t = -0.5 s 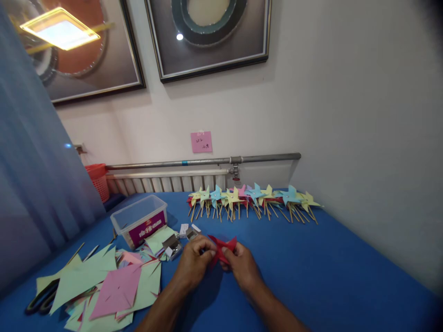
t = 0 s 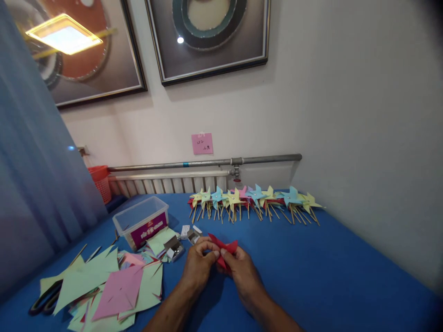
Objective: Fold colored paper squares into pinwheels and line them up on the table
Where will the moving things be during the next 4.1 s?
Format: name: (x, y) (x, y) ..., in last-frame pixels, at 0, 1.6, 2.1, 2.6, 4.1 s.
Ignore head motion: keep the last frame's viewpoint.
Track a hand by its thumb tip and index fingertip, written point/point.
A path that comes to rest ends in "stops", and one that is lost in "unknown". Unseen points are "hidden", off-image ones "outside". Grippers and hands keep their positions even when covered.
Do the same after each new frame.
red paper pinwheel: (224, 252) (220, 254) (219, 254) (230, 245) (234, 243)
thin wooden stick: hidden hidden hidden (211, 237) (220, 252)
right hand: (218, 248)/(218, 249) (216, 249)/(221, 254) (215, 248)/(219, 252) (226, 240)/(229, 242) (229, 238)/(234, 242)

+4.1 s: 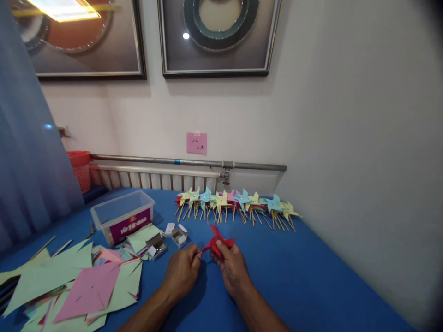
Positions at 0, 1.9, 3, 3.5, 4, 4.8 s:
red paper pinwheel: (218, 243) (220, 240) (276, 220) (297, 213) stops
thin wooden stick: (203, 252) (202, 253) (271, 235) (299, 227) stops

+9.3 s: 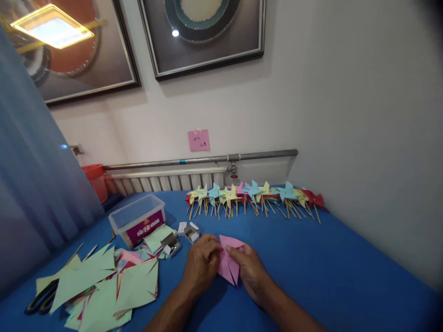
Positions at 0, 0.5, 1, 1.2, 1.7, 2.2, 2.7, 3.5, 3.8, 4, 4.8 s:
pink pinwheel paper: (228, 258) (228, 256) (225, 255) (216, 248) (218, 250) (219, 255) (220, 257) (223, 255) (221, 255) (220, 257) (219, 258)
left hand: (216, 252)/(227, 255) (225, 252)/(222, 247) (223, 250)/(217, 249) (212, 245)/(207, 242) (219, 249)/(213, 246) (221, 252)/(213, 249) (225, 253)/(216, 249) (226, 253)/(216, 247) (216, 257)/(215, 251) (216, 258)/(216, 252) (225, 255)/(216, 249)
right hand: (224, 244)/(223, 244) (225, 250)/(226, 246) (223, 249)/(224, 244) (226, 249)/(224, 229) (220, 249)/(224, 254) (221, 247)/(228, 252) (221, 251)/(224, 249) (222, 250)/(225, 231) (229, 244)/(229, 242) (224, 246)/(226, 245) (218, 247)/(227, 250)

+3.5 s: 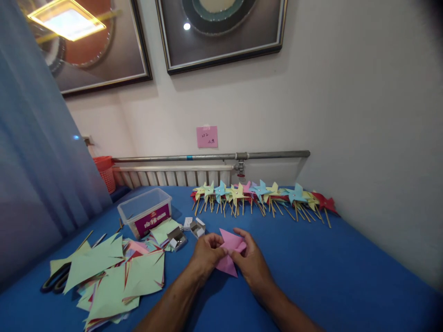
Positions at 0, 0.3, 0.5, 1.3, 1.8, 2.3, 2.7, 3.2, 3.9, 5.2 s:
pink pinwheel paper: (229, 252) (226, 252) (226, 254) (225, 255) (224, 253) (226, 254) (227, 254) (229, 256) (228, 257) (218, 240)
left hand: (232, 251)/(222, 244) (221, 254)/(220, 247) (222, 255)/(222, 248) (231, 252)/(222, 246) (228, 251)/(221, 244) (234, 251)/(223, 246) (228, 251)/(222, 245) (236, 253)/(226, 247) (235, 252)/(226, 246) (221, 241)/(215, 235)
right hand: (228, 247)/(231, 229) (236, 242)/(235, 240) (231, 244)/(232, 243) (225, 244)/(233, 247) (229, 242)/(231, 247) (226, 243)/(235, 250) (232, 237)/(233, 252) (228, 243)/(230, 243) (227, 245)/(229, 244) (224, 247)/(221, 252)

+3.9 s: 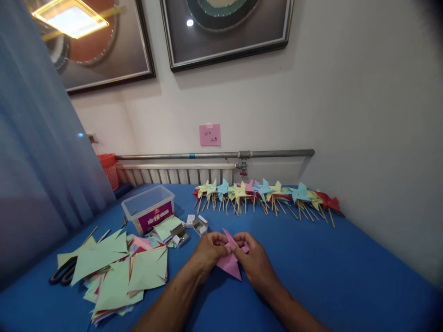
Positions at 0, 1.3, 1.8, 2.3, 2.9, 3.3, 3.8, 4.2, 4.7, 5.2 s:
pink pinwheel paper: (231, 255) (221, 237) (228, 241) (230, 244) (233, 240) (237, 238) (234, 241) stops
left hand: (238, 249)/(229, 243) (224, 238)/(217, 233) (230, 244)/(224, 236) (229, 245)/(225, 241) (216, 230)/(213, 230) (176, 230)/(180, 233) (180, 233)/(182, 237) (179, 237)/(179, 240) stops
right hand: (230, 243)/(232, 241) (227, 245)/(224, 249) (227, 238)/(234, 235) (227, 241)/(228, 240) (230, 237)/(233, 240) (233, 236)/(238, 241) (231, 238)/(236, 242) stops

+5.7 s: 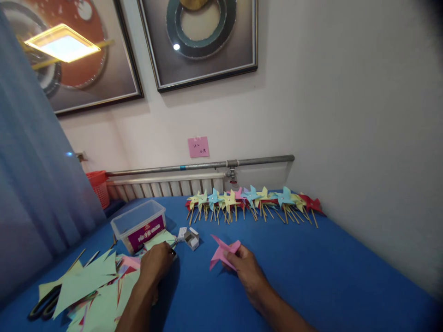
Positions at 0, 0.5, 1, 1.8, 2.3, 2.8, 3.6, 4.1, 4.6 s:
left hand: (168, 252)/(170, 257) (167, 254)/(169, 256) (168, 244)/(171, 248) (207, 251)/(205, 251) (214, 256)/(217, 259) (217, 253)/(218, 256) (216, 257)/(215, 263) (215, 256)/(216, 261) (222, 253)/(215, 255)
right hand: (221, 249)/(226, 252) (222, 250)/(226, 252) (223, 250)/(226, 252) (222, 249)/(227, 252) (223, 247)/(227, 251) (216, 251)/(222, 255) stops

